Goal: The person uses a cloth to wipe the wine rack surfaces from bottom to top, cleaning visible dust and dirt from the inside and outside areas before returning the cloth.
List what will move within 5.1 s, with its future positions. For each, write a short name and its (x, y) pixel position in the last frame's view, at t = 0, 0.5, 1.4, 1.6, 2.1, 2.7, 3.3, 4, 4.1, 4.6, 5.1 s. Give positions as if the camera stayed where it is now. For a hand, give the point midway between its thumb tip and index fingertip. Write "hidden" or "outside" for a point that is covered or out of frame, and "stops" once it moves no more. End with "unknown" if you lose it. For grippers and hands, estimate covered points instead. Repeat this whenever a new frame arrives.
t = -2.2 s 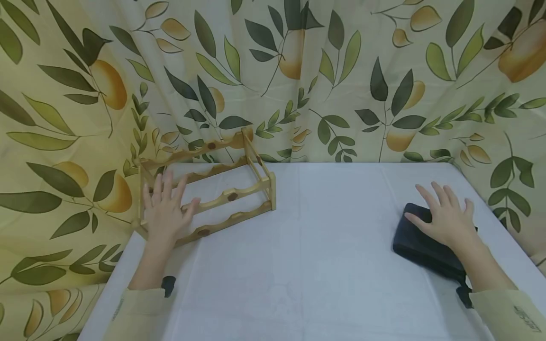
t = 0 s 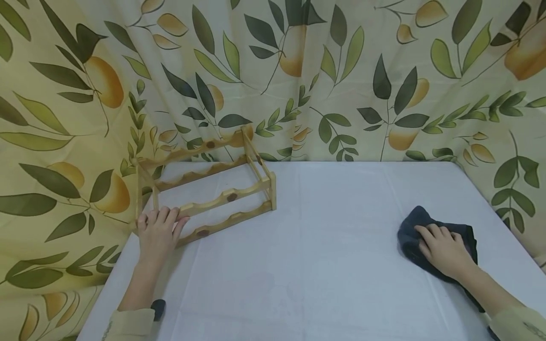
wooden wine rack: (206, 187) (207, 186) (222, 187) (231, 185) (253, 184) (279, 183) (304, 182) (317, 181) stops
dark cloth with pink patch: (437, 243) (434, 244) (435, 243) (435, 243) (435, 243) (435, 243) (435, 243) (437, 244) (438, 241) (433, 215) (394, 204)
left hand: (192, 215) (192, 214) (206, 210) (214, 208) (234, 203) (260, 200) (283, 198) (294, 197) stops
right hand: (427, 236) (422, 246) (422, 244) (421, 243) (421, 243) (421, 244) (423, 245) (427, 245) (428, 242) (426, 217) (390, 208)

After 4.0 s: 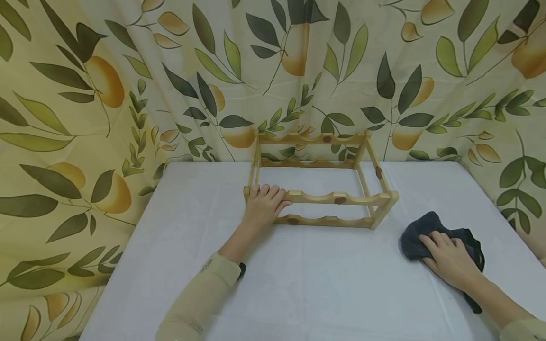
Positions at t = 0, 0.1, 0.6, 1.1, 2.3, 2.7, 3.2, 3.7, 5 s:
dark cloth with pink patch: (441, 245) (442, 242) (438, 216) (399, 205) (355, 197) (354, 195) (354, 195) (355, 195) (367, 212)
right hand: (431, 247) (432, 243) (430, 219) (394, 210) (338, 208) (336, 205) (336, 208) (339, 203) (353, 215)

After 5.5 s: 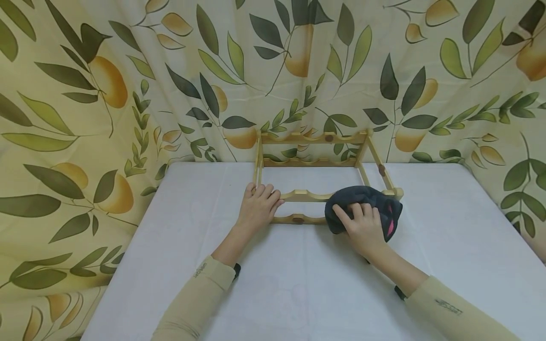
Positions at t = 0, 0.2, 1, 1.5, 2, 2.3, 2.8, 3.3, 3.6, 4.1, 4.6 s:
dark cloth with pink patch: (363, 212) (370, 214) (372, 214) (360, 211) (360, 210) (367, 212) (346, 223) (325, 225) (316, 225) (308, 222) (308, 222)
right hand: (348, 211) (355, 216) (355, 215) (345, 212) (347, 213) (351, 215) (333, 228) (313, 234) (308, 237) (300, 232) (300, 228)

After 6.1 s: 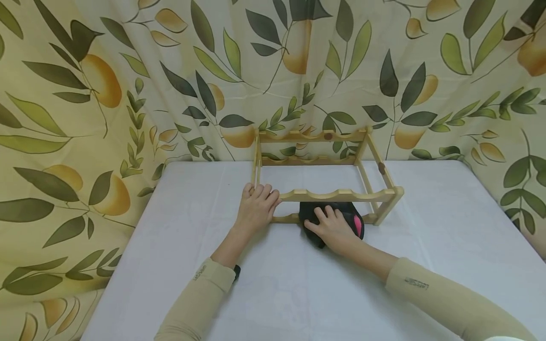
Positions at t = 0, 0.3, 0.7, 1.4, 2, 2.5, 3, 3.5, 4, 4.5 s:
dark cloth with pink patch: (331, 222) (333, 222) (317, 221) (316, 221) (336, 222) (316, 222) (322, 224) (328, 225) (337, 229) (359, 224)
right hand: (323, 224) (323, 223) (307, 226) (304, 225) (325, 223) (308, 230) (311, 230) (318, 231) (326, 233) (345, 228)

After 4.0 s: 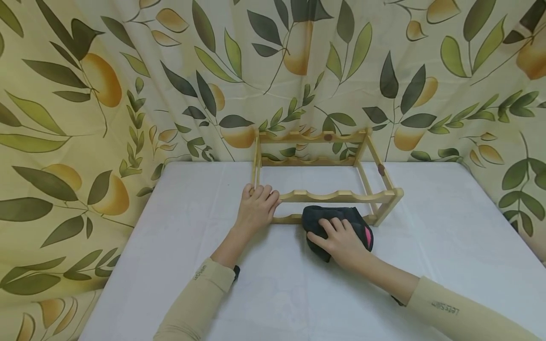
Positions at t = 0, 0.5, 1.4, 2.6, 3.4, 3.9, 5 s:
wooden wine rack: (322, 180) (321, 180) (320, 181) (320, 193) (318, 198) stops
dark cloth with pink patch: (337, 230) (359, 225) (385, 166) (357, 134) (348, 145) stops
left hand: (287, 197) (286, 198) (287, 197) (282, 212) (280, 217) stops
right hand: (326, 234) (345, 229) (366, 175) (345, 145) (339, 155) stops

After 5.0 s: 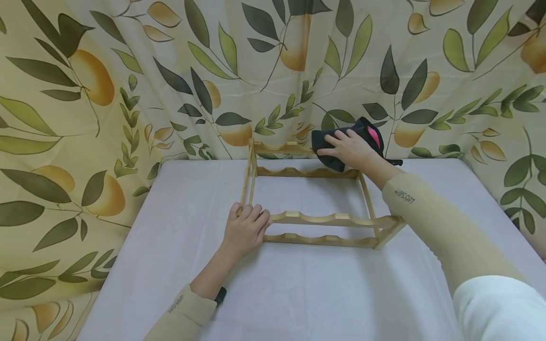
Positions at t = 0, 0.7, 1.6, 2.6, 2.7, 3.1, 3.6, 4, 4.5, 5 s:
dark cloth with pink patch: (347, 144) (354, 147) (350, 146) (351, 145) (355, 144) (356, 151) (354, 157) stops
right hand: (341, 156) (345, 156) (341, 154) (343, 155) (347, 157) (348, 164) (347, 173) (344, 169) (344, 168) (346, 174)

